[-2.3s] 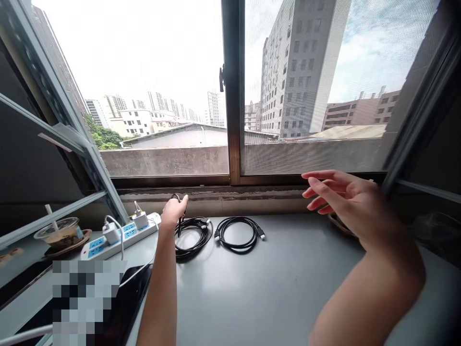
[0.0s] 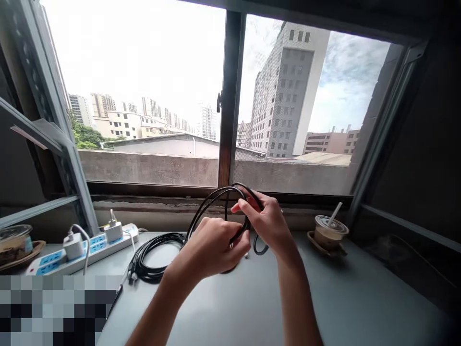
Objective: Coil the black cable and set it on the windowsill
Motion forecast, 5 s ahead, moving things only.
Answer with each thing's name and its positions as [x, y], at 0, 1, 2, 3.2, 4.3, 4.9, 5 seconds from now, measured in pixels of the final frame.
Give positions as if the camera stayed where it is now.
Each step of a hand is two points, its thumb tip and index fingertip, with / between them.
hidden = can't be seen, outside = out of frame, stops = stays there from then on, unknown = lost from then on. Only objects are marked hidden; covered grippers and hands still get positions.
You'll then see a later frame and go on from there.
black HDMI cable: [227, 211] [227, 213] [236, 213] [219, 204] [225, 223] [219, 211] [222, 213]
left hand: [243, 232]/[225, 248] [198, 186]/[191, 214] unknown
right hand: [238, 201]/[234, 194] [243, 197]/[244, 183] [239, 200]/[235, 195] [231, 200]/[229, 188] [236, 213]/[247, 252] [245, 198]/[238, 176] [247, 196]/[240, 178]

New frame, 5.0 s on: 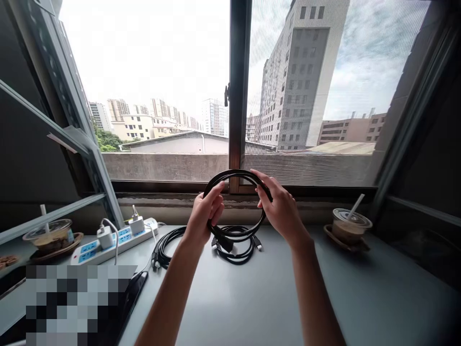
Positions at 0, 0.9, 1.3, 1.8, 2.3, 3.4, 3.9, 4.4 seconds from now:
black HDMI cable: [234, 206] [243, 199] [238, 224] [236, 237] [238, 239] [234, 243] stops
black HDMI cable: [171, 248] [171, 248] [171, 248] [171, 248] [171, 248] [171, 248] [171, 248] [182, 242]
left hand: [228, 184]/[209, 206] [230, 203]/[229, 214] unknown
right hand: [258, 188]/[251, 171] [261, 192]/[259, 178] [252, 223]/[248, 212] [246, 230]/[247, 225] [246, 228]/[248, 225] [306, 180]/[300, 176] [322, 178]/[318, 175] [292, 185]/[286, 179]

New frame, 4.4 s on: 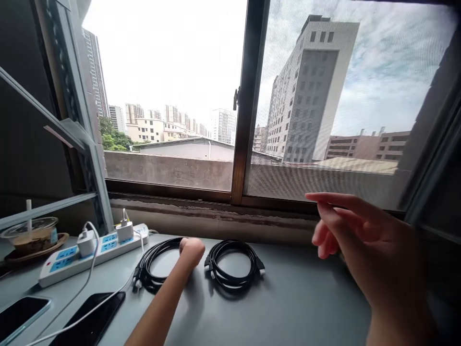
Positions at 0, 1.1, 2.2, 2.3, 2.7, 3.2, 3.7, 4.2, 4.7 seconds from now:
black HDMI cable: [167, 262] [207, 216] hidden hidden hidden [244, 224] [262, 239] hidden hidden
left hand: [217, 255]/[213, 251] [196, 176]/[204, 186] [87, 169]/[117, 194] [83, 171]/[119, 193] [124, 178]/[141, 204] [175, 179]/[177, 210] [212, 188]/[208, 237] [231, 204]/[237, 235] [231, 206]/[245, 219]
right hand: [317, 206]/[306, 196] [202, 233]/[195, 229] [455, 216]/[411, 260] outside/[417, 251] [347, 213]/[307, 187] [273, 210]/[265, 186] [270, 217]/[262, 199] [288, 200]/[271, 193] [268, 226]/[240, 207]

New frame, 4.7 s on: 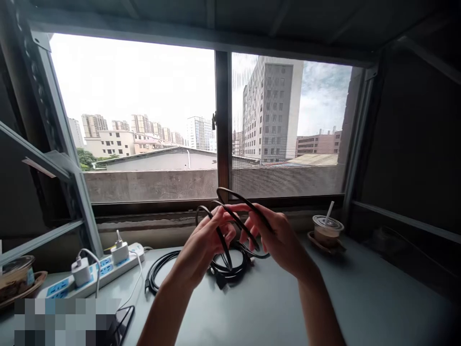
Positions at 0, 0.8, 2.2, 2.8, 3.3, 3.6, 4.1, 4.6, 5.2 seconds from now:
black HDMI cable: [232, 229] [242, 247] [263, 231] [234, 224] [248, 230] [254, 231] [249, 212] [238, 215] [221, 221]
left hand: [226, 207]/[235, 215] [238, 219]/[243, 235] [251, 230]/[237, 193] [224, 208]/[207, 231] [239, 222]/[239, 237] [261, 238]/[270, 282] [240, 221]/[246, 225] [224, 205]/[225, 215] [215, 210]/[214, 207]
right hand: [247, 214]/[231, 208] [235, 227]/[236, 203] [275, 208]/[265, 201] [246, 213]/[242, 203] [252, 205]/[247, 217] [253, 214]/[248, 208] [263, 191]/[259, 185] [248, 199]/[250, 192] [237, 212]/[234, 212]

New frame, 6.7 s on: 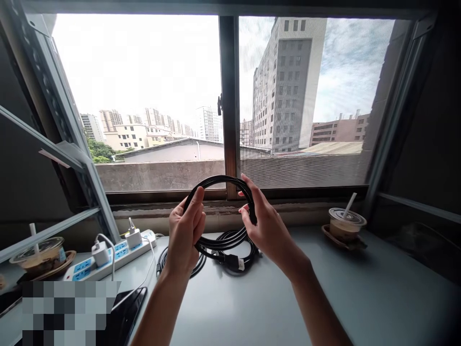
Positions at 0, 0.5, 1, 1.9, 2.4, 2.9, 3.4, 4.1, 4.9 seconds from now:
black HDMI cable: [220, 215] [224, 219] [227, 222] [232, 224] [247, 224] [242, 224] [241, 224] [227, 221] [237, 229]
left hand: [205, 189]/[191, 218] [214, 193]/[196, 220] [215, 192]/[198, 222] [224, 203]/[204, 220] [237, 209]/[217, 227] [233, 208]/[211, 226] [233, 208]/[212, 227] [223, 205]/[205, 217] [224, 217]/[224, 204]
right hand: [245, 211]/[242, 176] [250, 207]/[242, 175] [255, 209]/[244, 175] [252, 205]/[242, 184] [263, 199]/[253, 182] [259, 201]/[249, 183] [258, 200]/[249, 183] [245, 198]/[238, 181] [256, 219]/[248, 207]

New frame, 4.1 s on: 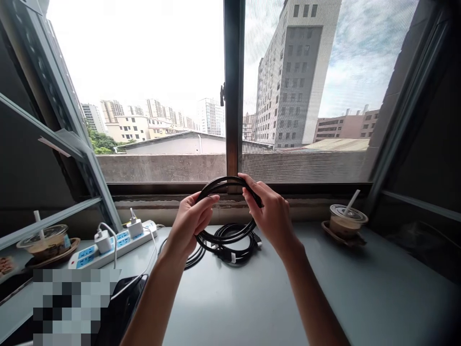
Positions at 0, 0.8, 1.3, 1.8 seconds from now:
black HDMI cable: [227, 213] [237, 222] [239, 235] [239, 239]
left hand: [223, 197]/[205, 209] [224, 210]/[225, 197] [225, 228]/[227, 222] [229, 225]/[230, 217]
right hand: [246, 191]/[239, 174] [256, 213]/[249, 201] [251, 227]/[253, 225] [250, 230]/[252, 228]

